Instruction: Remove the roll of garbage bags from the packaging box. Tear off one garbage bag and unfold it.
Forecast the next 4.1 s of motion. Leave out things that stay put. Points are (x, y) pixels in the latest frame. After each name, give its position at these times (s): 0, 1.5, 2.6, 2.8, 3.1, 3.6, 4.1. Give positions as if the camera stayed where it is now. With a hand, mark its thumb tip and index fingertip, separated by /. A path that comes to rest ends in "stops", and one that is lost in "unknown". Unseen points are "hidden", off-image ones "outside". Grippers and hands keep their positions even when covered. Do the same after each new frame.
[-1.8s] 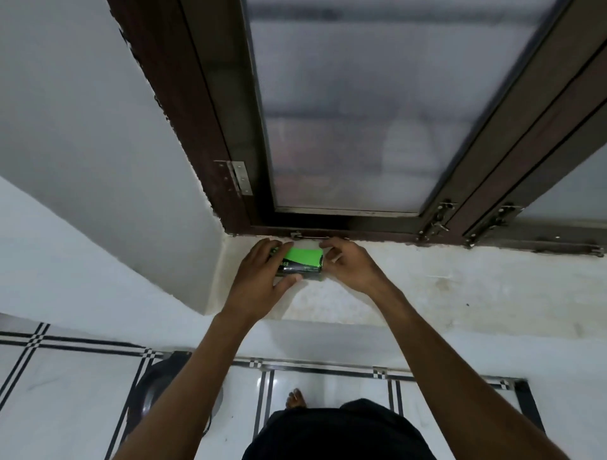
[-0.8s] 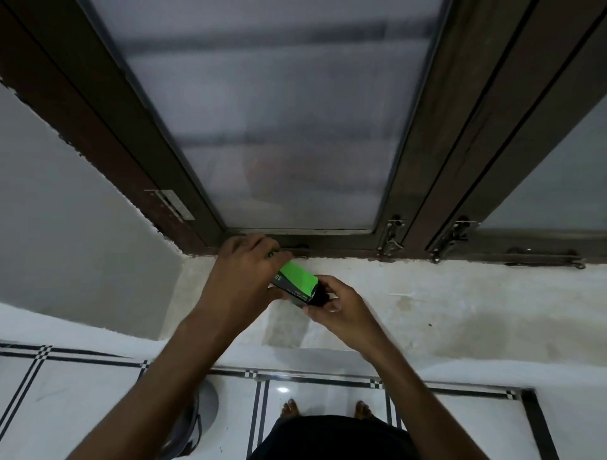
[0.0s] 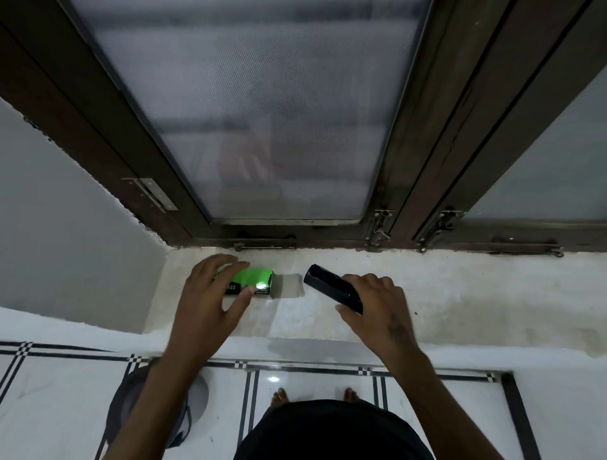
roll of black garbage bags: (334, 287) (353, 299) (354, 307) (350, 309) (338, 301) (333, 292) (341, 287)
single black garbage bag: hidden (438, 284) (412, 318) (408, 313) (398, 314) (391, 304) (440, 287)
left hand: (252, 288)/(246, 268) (375, 283)/(377, 285) (378, 287)/(383, 290) (372, 301)/(379, 297) (358, 290)/(367, 287) (344, 278)/(357, 278) (350, 274)/(363, 270)
right hand: (339, 301)/(344, 278) (537, 276)/(550, 260) (384, 301)/(378, 297) (400, 284)/(409, 286) (412, 264)/(402, 258) (396, 279)/(407, 287) (461, 264)/(482, 265)

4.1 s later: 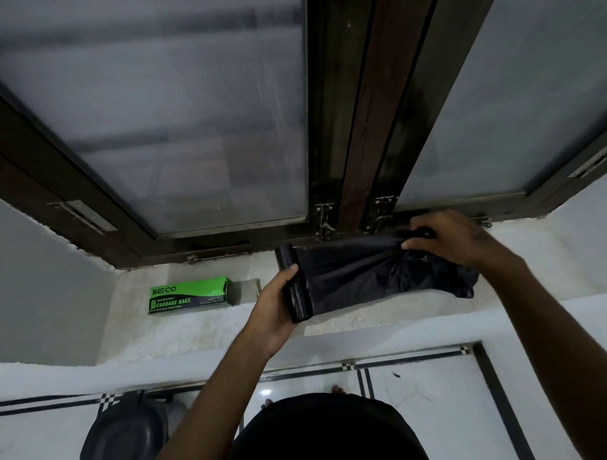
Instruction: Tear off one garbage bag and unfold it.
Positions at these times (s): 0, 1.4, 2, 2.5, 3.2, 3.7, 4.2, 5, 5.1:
green and black garbage bag box: (189, 295) (189, 295) (189, 295) (189, 295) (186, 295) (219, 294) (209, 291) (207, 300) (207, 301)
roll of black garbage bags: (294, 283) (284, 283) (287, 279) (276, 274) (254, 285) (253, 285) (244, 283) hidden hidden
single black garbage bag: (391, 269) (449, 272) (430, 274) (421, 275) stops
left hand: (300, 269)/(313, 263) (294, 272)/(299, 270) (282, 266)/(291, 259) (271, 271)/(260, 248) (204, 286)/(198, 273) (220, 312)/(213, 279) (217, 308)/(204, 278) (208, 318)/(199, 286) (207, 320)/(199, 288)
right hand: (402, 245)/(419, 243) (370, 257)/(377, 255) (348, 274)/(354, 237) (305, 280)/(301, 254) (277, 295)/(277, 281) (256, 298)/(256, 283) (274, 269)/(269, 258) (238, 298)/(236, 277) (238, 302)/(237, 280)

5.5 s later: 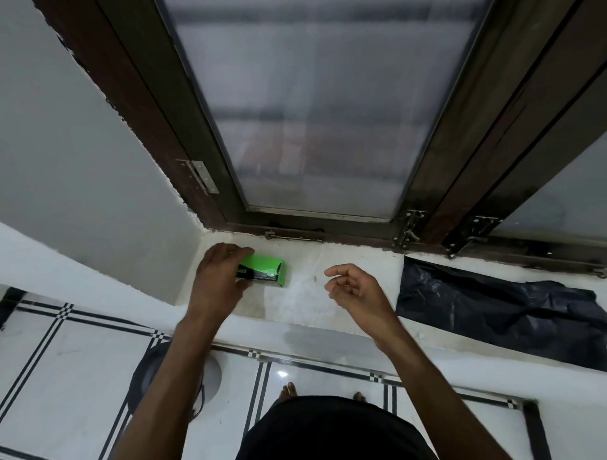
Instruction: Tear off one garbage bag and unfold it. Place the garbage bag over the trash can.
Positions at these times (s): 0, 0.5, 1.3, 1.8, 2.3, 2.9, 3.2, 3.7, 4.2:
single black garbage bag: (501, 309) (476, 305) (482, 325) (386, 370) outside outside outside outside outside
left hand: (249, 288)/(249, 254) (421, 298)/(426, 294) (517, 396)/(535, 360) (408, 453)/outside outside outside outside outside outside
right hand: (331, 287)/(325, 274) (568, 298)/(558, 292) (592, 357)/(557, 362) (450, 429)/(430, 409) outside outside outside outside outside

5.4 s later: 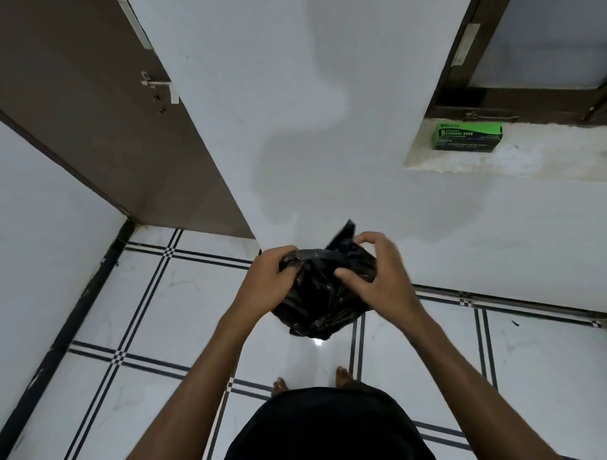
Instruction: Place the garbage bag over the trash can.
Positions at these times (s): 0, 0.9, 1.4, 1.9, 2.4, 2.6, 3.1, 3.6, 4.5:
single black garbage bag: (320, 288) (280, 265) (283, 260) (276, 209) (278, 307) (270, 289) (235, 286) (233, 293) (253, 304)
left hand: (298, 260)/(304, 273) (193, 264)/(205, 260) (205, 254)/(212, 249) (192, 261)/(204, 234) (192, 298)/(197, 286) (183, 295)/(181, 288) (142, 307)/(133, 304) (153, 293)/(154, 290) (182, 299)/(176, 294)
right hand: (339, 270)/(355, 240) (368, 254)/(347, 227) (369, 249)/(353, 237) (356, 236)/(352, 215) (342, 275)/(345, 273) (337, 268)/(336, 246) (332, 282)/(323, 284) (329, 293)/(320, 286) (331, 313)/(317, 276)

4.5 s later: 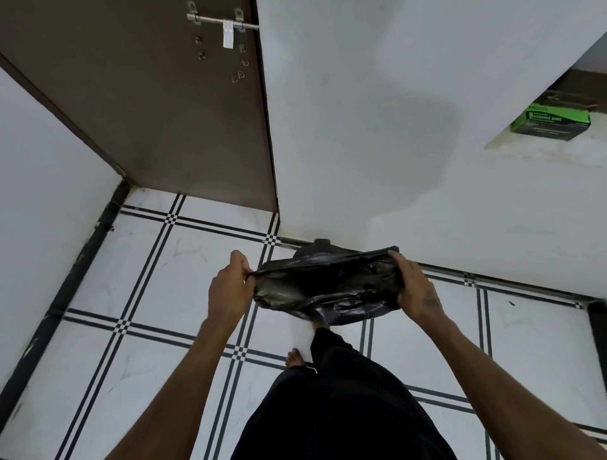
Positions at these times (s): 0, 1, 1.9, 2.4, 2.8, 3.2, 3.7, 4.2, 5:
single black garbage bag: (327, 285) (340, 253) (319, 275) (321, 267) (322, 264) (321, 271) stops
left hand: (249, 277)/(246, 272) (283, 243)/(285, 237) (288, 268)/(291, 267) (290, 263)/(296, 251) (289, 254)/(293, 249) unknown
right hand: (405, 296)/(390, 258) (383, 267)/(382, 233) (345, 278)/(348, 267) (355, 269)/(351, 256) (358, 260)/(355, 254) (356, 287)/(350, 276) (354, 302)/(348, 299) (348, 305)/(346, 303) (325, 272)/(322, 268)

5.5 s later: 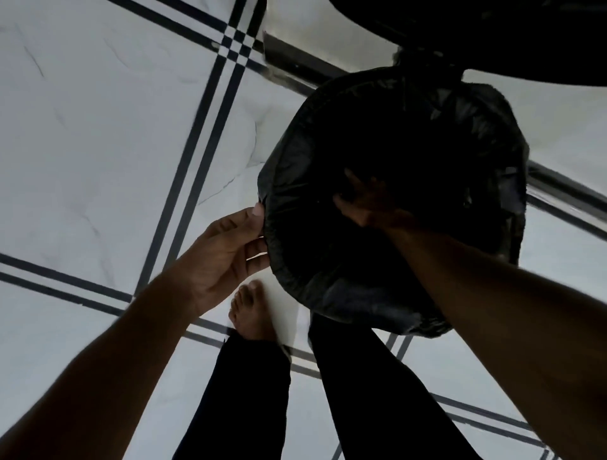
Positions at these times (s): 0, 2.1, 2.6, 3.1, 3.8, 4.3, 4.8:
single black garbage bag: (394, 199) (397, 202) (382, 197) (400, 197) (396, 193) (381, 196) (385, 196)
left hand: (263, 211)/(288, 220) (258, 251)/(303, 271) unknown
right hand: (327, 198)/(343, 177) (502, 284)/(468, 278) (509, 248)/(469, 267) (520, 171)/(539, 169) (488, 100)/(486, 130) (494, 74)/(507, 125) (483, 59)/(495, 121)

